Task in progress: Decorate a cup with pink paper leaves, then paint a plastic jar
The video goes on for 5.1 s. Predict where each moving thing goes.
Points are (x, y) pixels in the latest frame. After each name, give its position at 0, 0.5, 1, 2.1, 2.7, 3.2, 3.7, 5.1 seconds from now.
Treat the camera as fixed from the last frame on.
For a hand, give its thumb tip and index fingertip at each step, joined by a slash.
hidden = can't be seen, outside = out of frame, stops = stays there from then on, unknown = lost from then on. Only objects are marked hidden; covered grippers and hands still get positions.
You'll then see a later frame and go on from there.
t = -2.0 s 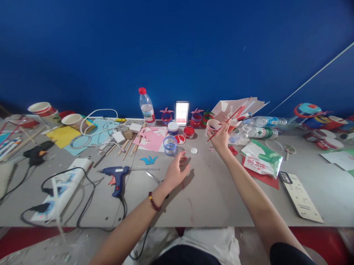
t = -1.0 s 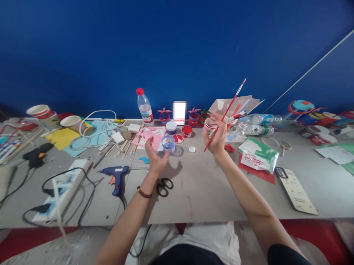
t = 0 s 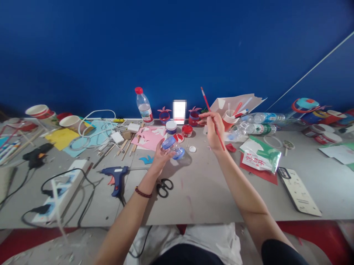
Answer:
red paintbrush: (213, 118) (201, 125) (202, 130) (227, 116) (225, 116) (215, 120) (213, 124) (210, 128)
clear plastic jar with blue bands: (173, 148) (172, 149) (175, 150) (181, 151) (179, 143) stops
left hand: (174, 151)/(165, 138) (169, 148)/(173, 147) (174, 153)/(171, 144) (183, 159)/(169, 140) (179, 143)/(173, 135) (175, 144)/(177, 140) stops
right hand: (209, 117)/(203, 117) (192, 127)/(190, 123) (191, 132)/(192, 129) (214, 111)/(210, 114) (209, 114)/(207, 115) (203, 120)/(199, 121) (198, 124)/(194, 126) (196, 127)/(191, 129)

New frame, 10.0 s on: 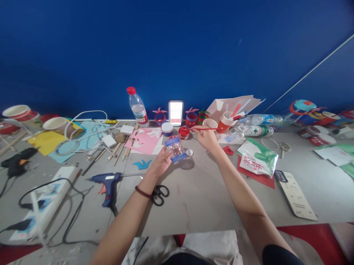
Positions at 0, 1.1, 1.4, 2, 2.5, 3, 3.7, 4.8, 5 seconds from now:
red paintbrush: (209, 129) (213, 122) (215, 122) (231, 120) (220, 143) (216, 152) (219, 151) stops
right hand: (195, 129)/(190, 130) (199, 127)/(195, 130) (200, 121)/(198, 127) (215, 115)/(212, 121) (215, 136)/(212, 138) (211, 150)/(209, 152) (215, 148)/(213, 150) stops

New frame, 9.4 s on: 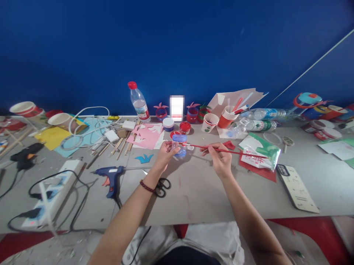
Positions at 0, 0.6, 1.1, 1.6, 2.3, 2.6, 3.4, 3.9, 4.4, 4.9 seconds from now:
right hand: (209, 147)/(207, 148) (213, 145)/(211, 147) (206, 151)/(204, 151) (205, 150)/(203, 151) (206, 150)/(203, 152) (205, 152)/(203, 153) (209, 149)/(206, 151) (204, 152)/(201, 153) (209, 150)/(206, 151) (206, 150)/(204, 151)

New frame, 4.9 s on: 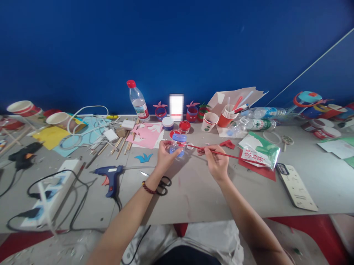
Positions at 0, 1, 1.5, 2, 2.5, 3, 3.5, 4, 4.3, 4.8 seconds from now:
red paintbrush: (216, 152) (223, 149) (222, 149) (220, 150) (222, 149) (219, 150) (220, 150) (216, 155) stops
left hand: (181, 149)/(170, 144) (175, 144)/(172, 143) (173, 143)/(172, 143) (173, 143)/(171, 143) (173, 143)/(170, 143) (173, 143)/(170, 143) (172, 143)/(170, 143) (174, 143)/(170, 142) (174, 143)/(170, 142) (172, 142)/(169, 142)
right hand: (206, 149)/(203, 150) (215, 145)/(213, 148) (212, 144)/(210, 147) (212, 146)/(209, 148) (212, 146)/(210, 147) (209, 146)/(206, 149) (209, 146)/(207, 148) (206, 152)/(203, 152) stops

